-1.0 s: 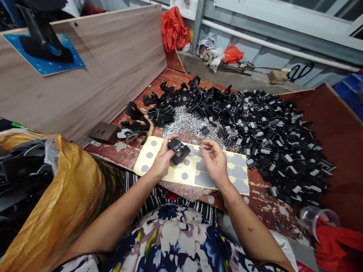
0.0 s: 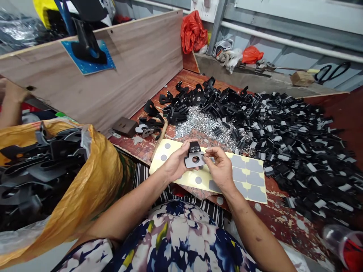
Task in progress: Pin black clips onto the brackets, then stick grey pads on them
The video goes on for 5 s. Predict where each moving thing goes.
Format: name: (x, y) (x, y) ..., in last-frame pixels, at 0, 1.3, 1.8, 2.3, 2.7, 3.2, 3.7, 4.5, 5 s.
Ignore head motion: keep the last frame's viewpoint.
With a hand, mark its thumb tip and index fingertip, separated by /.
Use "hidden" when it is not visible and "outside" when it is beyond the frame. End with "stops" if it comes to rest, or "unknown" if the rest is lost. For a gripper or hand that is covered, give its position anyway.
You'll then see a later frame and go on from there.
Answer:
yellow pad backing sheet: (208, 169) (208, 169) (208, 169) (208, 169) (190, 158) stops
black clip bracket: (194, 153) (142, 150) hidden hidden hidden hidden hidden hidden hidden
black clip bracket: hidden hidden (192, 123) (218, 155) (200, 150) (201, 149) (205, 159) (202, 158) hidden
grey adhesive pad: (215, 186) (215, 186) (215, 186) (215, 186) (215, 186) (201, 186) (207, 166) (202, 168) hidden
left hand: (191, 142)/(197, 142) (153, 158)/(153, 140) unknown
right hand: (204, 157)/(206, 152) (188, 129)/(183, 128) (195, 124)/(191, 125) (245, 175)/(241, 170) (212, 184)/(203, 181) (214, 189)/(215, 184) (217, 164)/(221, 163) (210, 168)/(212, 163) (219, 139)/(215, 139)

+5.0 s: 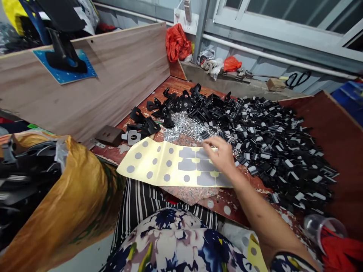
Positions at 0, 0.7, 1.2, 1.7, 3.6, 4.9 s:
black clip bracket: hidden hidden hidden hidden (222, 131) (183, 160)
grey adhesive pad: (187, 153) (187, 153) (187, 153) (187, 153) (187, 153) (184, 167)
right hand: (204, 143)/(201, 143) (191, 156)/(198, 150) (197, 176)/(194, 175) (196, 165)/(200, 160) (227, 132)/(229, 126) (194, 162)/(197, 157)

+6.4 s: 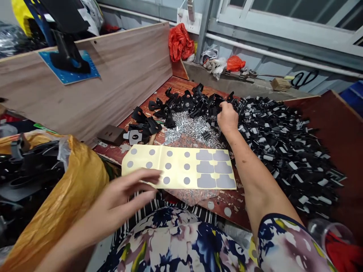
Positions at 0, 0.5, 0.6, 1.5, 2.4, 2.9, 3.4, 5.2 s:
yellow pad backing sheet: (179, 167) (173, 167) (175, 167) (162, 162) stops
black clip bracket: hidden (211, 160) (217, 162) (196, 157) (196, 163) (190, 165) (196, 166) hidden
grey adhesive pad: (206, 181) (206, 181) (206, 181) (203, 173) (195, 171) (193, 173) (192, 176) hidden
left hand: (160, 185)/(166, 173) (217, 157)/(212, 147) (222, 164)/(217, 153) (201, 158)/(198, 148) (199, 159)/(201, 154) (196, 169)/(191, 155) (195, 169)/(195, 159) unknown
right hand: (222, 113)/(219, 107) (222, 176)/(223, 175) (224, 183)/(221, 183) (211, 177)/(212, 174) (206, 168)/(207, 167) (202, 175)/(210, 165) (205, 172)/(201, 172) (200, 109)/(198, 111)

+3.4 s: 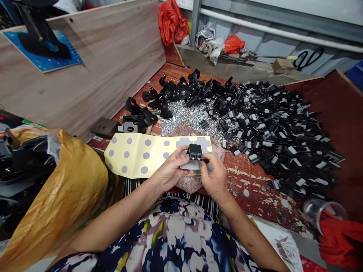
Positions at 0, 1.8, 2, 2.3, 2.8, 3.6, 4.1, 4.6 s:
black clip bracket: hidden (195, 95) (197, 104) (173, 148) (172, 147) (179, 154) stops
grey adhesive pad: (186, 154) (186, 154) (186, 154) (186, 154) (184, 165) (181, 161) (181, 161) (185, 163)
right hand: (203, 161)/(200, 161) (197, 97)/(195, 99) (197, 114)/(194, 115) (189, 164)/(181, 160) (198, 169)/(196, 166) (191, 156)/(193, 154) (191, 156)/(192, 154) (189, 164)/(192, 155)

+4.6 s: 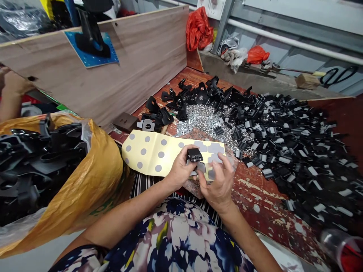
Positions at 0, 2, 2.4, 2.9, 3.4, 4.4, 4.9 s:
black clip bracket: hidden (179, 113) (186, 150) (180, 141) (191, 150) (190, 150) hidden
grey adhesive pad: (199, 147) (199, 147) (199, 147) (197, 168) (193, 158) (191, 162) hidden
right hand: (203, 169)/(211, 161) (186, 120)/(181, 120) (210, 156)/(203, 150) (212, 161)/(207, 164) (203, 153)/(203, 148) (199, 156)/(197, 152) (177, 147)/(174, 143)

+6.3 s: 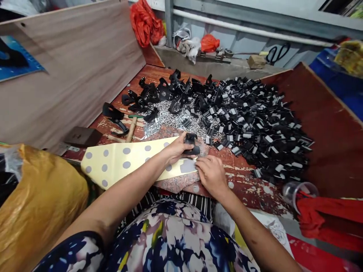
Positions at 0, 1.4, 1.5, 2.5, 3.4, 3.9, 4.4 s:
black clip bracket: (191, 144) (184, 154) (184, 154) (104, 117) hidden hidden hidden
black clip bracket: hidden hidden hidden hidden (168, 139) (188, 137) (184, 147)
grey adhesive pad: (188, 166) (185, 160) (185, 161) (115, 125) hidden hidden hidden
grey adhesive pad: (190, 154) (190, 154) (190, 154) (190, 154) (190, 154) (186, 163) (187, 155)
left hand: (195, 148)/(193, 137) (178, 140)/(188, 142) (178, 140)/(188, 142) (116, 127)/(101, 108) (175, 142)/(173, 127) (193, 138)/(188, 127) (179, 136)/(187, 136)
right hand: (199, 166)/(195, 165) (197, 157)/(197, 156) (197, 157)/(197, 156) (167, 136)/(163, 135) (200, 143)/(197, 135) (194, 171)/(189, 170) (197, 151)/(199, 147)

